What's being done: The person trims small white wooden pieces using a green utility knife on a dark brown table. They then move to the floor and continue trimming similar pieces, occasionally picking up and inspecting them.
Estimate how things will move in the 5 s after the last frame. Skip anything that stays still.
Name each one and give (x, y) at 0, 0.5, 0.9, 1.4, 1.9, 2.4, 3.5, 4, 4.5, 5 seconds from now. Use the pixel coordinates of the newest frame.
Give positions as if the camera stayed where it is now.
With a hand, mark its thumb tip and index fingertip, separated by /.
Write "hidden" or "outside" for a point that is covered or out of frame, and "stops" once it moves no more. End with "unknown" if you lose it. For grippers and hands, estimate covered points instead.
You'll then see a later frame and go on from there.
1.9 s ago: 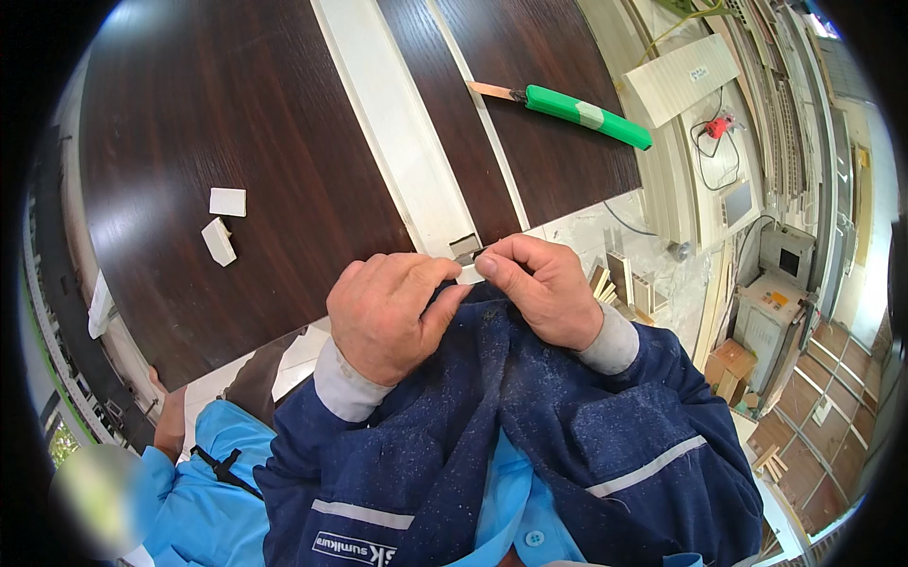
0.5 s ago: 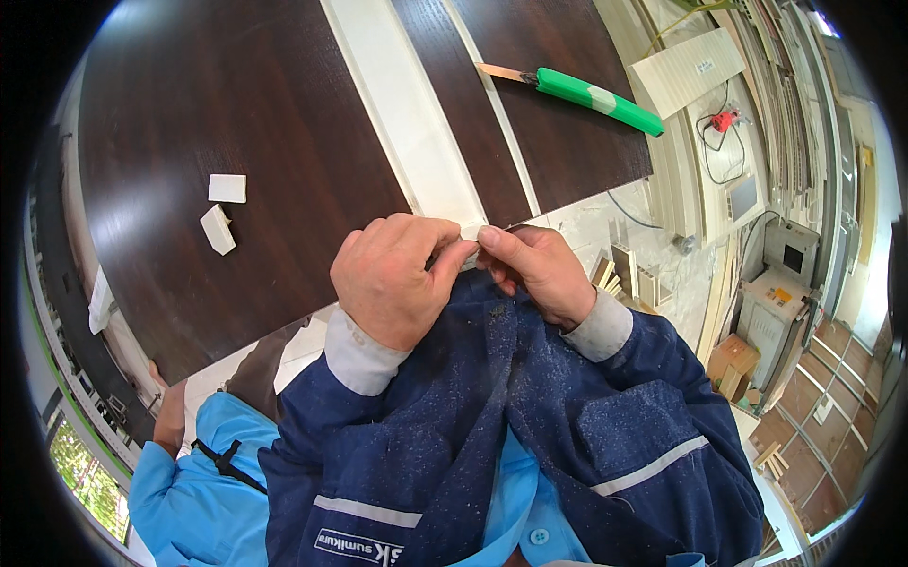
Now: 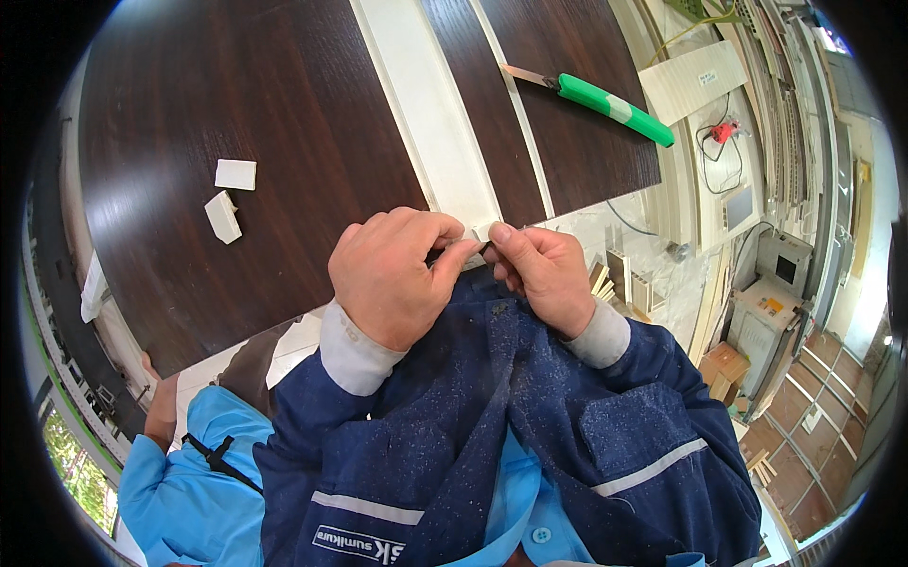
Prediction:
left hand: (463, 247)/(451, 237) (427, 242)/(408, 220) (381, 243)/(354, 227) (388, 242)/(363, 230) (480, 274)/(474, 238) (479, 249)/(476, 229) (469, 228)/(424, 145) (461, 221)/(421, 142) (460, 218)/(428, 141) (473, 237)/(456, 174)
right hand: (497, 228)/(487, 262) (503, 250)/(493, 230) (507, 244)/(508, 230) (506, 243)/(501, 226) (505, 242)/(504, 228) (510, 226)/(491, 263) (493, 243)/(481, 263) (497, 228)/(479, 257) (493, 223)/(476, 259) (516, 243)/(489, 252)

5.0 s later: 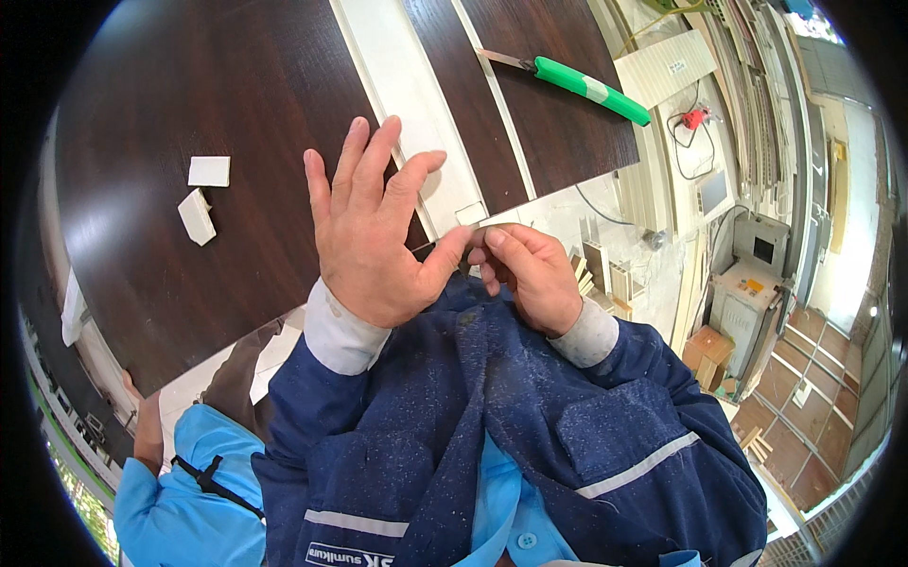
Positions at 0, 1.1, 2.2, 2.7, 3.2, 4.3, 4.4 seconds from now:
left hand: (453, 224)/(434, 160) (462, 217)/(454, 204) (443, 222)/(403, 180) (450, 212)/(384, 154) (454, 212)/(385, 146) stops
right hand: (496, 230)/(470, 241) (534, 236)/(534, 229) (504, 213)/(500, 193) (508, 236)/(492, 203) (496, 267)/(484, 211) (502, 241)/(490, 211) (500, 236)/(495, 213)

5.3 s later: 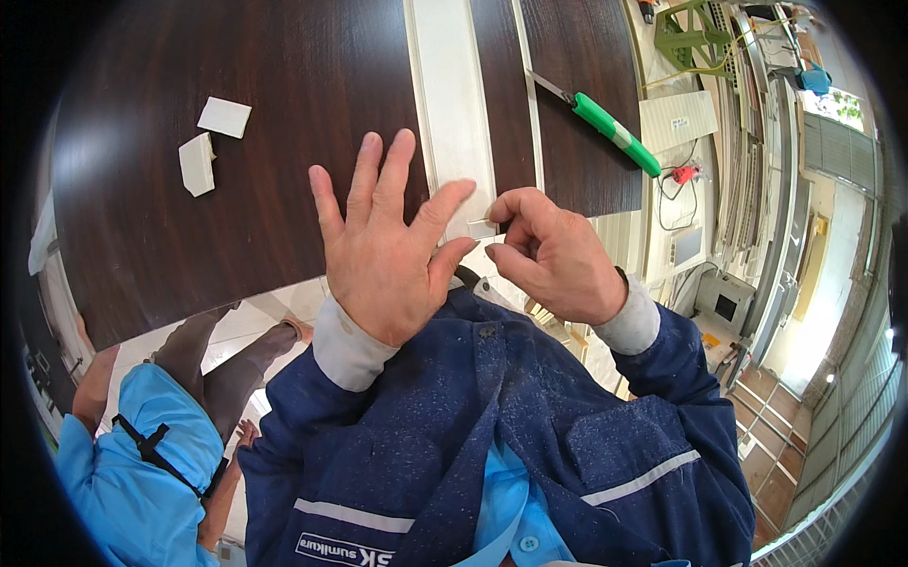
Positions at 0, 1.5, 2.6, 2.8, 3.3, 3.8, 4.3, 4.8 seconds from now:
tiny white square piece: (482, 228) hidden (483, 290) (451, 265) (412, 239) (367, 209) (319, 178) (303, 174)
white angled wooden piece: (197, 164) (197, 164) (313, 225) (300, 244) (242, 277) (224, 231) (269, 208) (268, 227)
flat white rectangular piece: (224, 118) (224, 118) (224, 118) (224, 118) (224, 110) (220, 183) (260, 194) (265, 217)
left hand: (461, 243)/(461, 187) (500, 296)/(499, 276) (303, 254)/(284, 247) (295, 264)/(275, 267) (281, 297)/(226, 244) (249, 249)/(204, 198) (295, 232)/(249, 173) (297, 244)/(241, 189)
right hand: (496, 249)/(503, 222) (515, 268)/(502, 275) (496, 280)/(501, 275) (461, 250)/(449, 236) (245, 126)/(260, 85) (255, 190)/(260, 175) (294, 218)/(297, 193) (292, 233)/(302, 220)

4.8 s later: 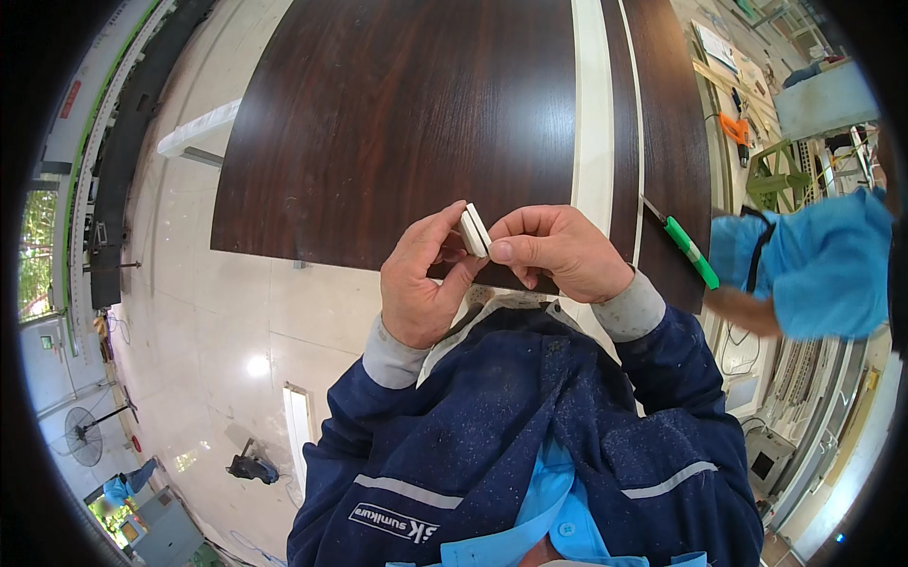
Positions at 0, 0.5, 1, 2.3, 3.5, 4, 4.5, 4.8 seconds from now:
green utility knife: (685, 245) (685, 245) (685, 245) (685, 245) (669, 231) (707, 340) (624, 436) (616, 458)
tiny white square piece: (513, 213) (504, 207) (495, 200) hidden hidden hidden hidden hidden
white angled wooden piece: (471, 235) (449, 243) (450, 251) (424, 291) (491, 332) (569, 389) (634, 406) (632, 421)
flat white rectangular piece: (480, 227) (475, 206) (471, 214) hidden hidden hidden hidden hidden
left hand: (480, 257)/(461, 204) (467, 275)/(437, 210) (467, 284)/(432, 214) (419, 300)/(424, 265) (487, 337)/(494, 312) (570, 398)/(566, 368) (636, 399)/(632, 402) (640, 412)/(629, 419)
right hand: (493, 245)/(491, 244) (489, 221)/(501, 206) (482, 258)/(474, 254) (457, 293)/(446, 286) (657, 249)/(673, 223) (682, 362)/(693, 346) (618, 440)/(614, 442) (615, 455)/(608, 458)

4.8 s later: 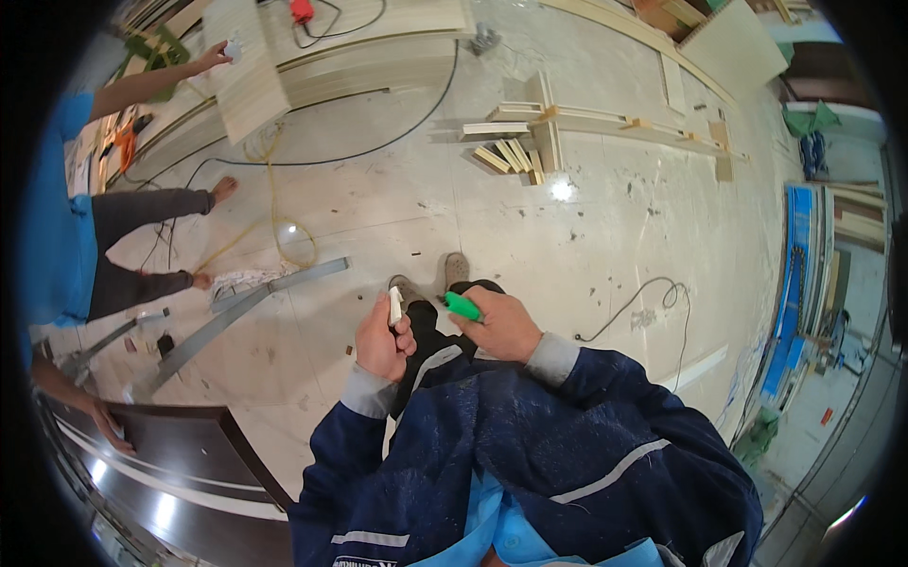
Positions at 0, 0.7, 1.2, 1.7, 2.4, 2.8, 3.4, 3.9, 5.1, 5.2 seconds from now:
green utility knife: (458, 305) (573, 183) (560, 167) (567, 180) (556, 185) (552, 182) stops
white angled wooden piece: (394, 305) (471, 206) (528, 151) (539, 178) (542, 169) (545, 169) (545, 172) (545, 173) stops
left hand: (381, 293)/(395, 307) (462, 192)/(471, 206) (528, 141)/(527, 150) (537, 167)/(538, 180) (542, 162)/(541, 170) (545, 165)/(545, 170) (543, 167)/(543, 171) (543, 170)/(543, 172) (539, 170)/(539, 177) (539, 168)/(536, 176)
right hand: (450, 316)/(465, 306) (564, 193)/(564, 196) (546, 171)/(546, 182) (553, 181)/(553, 187) (549, 186)/(550, 193) (544, 184)/(547, 191) (543, 185)/(545, 192) stops

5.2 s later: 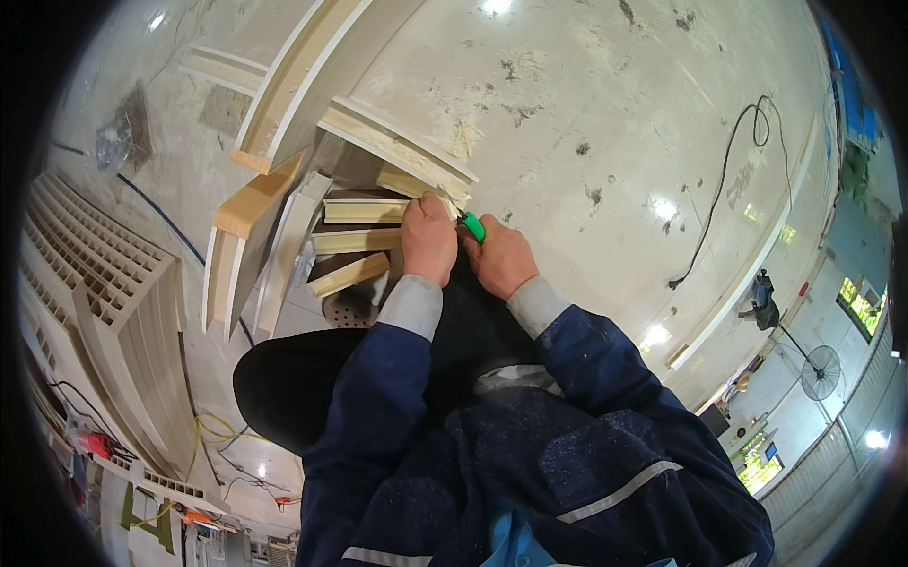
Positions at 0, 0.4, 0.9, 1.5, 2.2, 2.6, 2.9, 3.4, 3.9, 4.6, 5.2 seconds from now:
green utility knife: (472, 225) (467, 215) (485, 215) (635, 179) (664, 194) (654, 192) (642, 194) (548, 130) (597, 171) (568, 205) (512, 262)
white angled wooden piece: (448, 207) (440, 194) hidden hidden hidden (614, 179) (610, 184) (496, 125) (549, 162) (544, 200) (481, 258)
left hand: (428, 195)/(439, 207) (428, 191)/(434, 198) (459, 194)/(457, 195) (585, 177)/(595, 195) (609, 174)/(602, 175) (413, 482)/(385, 440) (398, 409)/(409, 401) (442, 361)/(452, 380) (437, 353)/(444, 380) (442, 365)/(440, 366) (336, 432)/(306, 406)
right hand: (462, 236)/(480, 234) (455, 226)/(472, 229) (480, 224)/(494, 225) (633, 154)/(595, 159) (647, 160)/(604, 160) (629, 170)/(616, 169) (611, 163)/(618, 180) (488, 118)/(519, 123) (553, 153)/(568, 156) (538, 210)/(539, 184) (470, 259)/(479, 232)

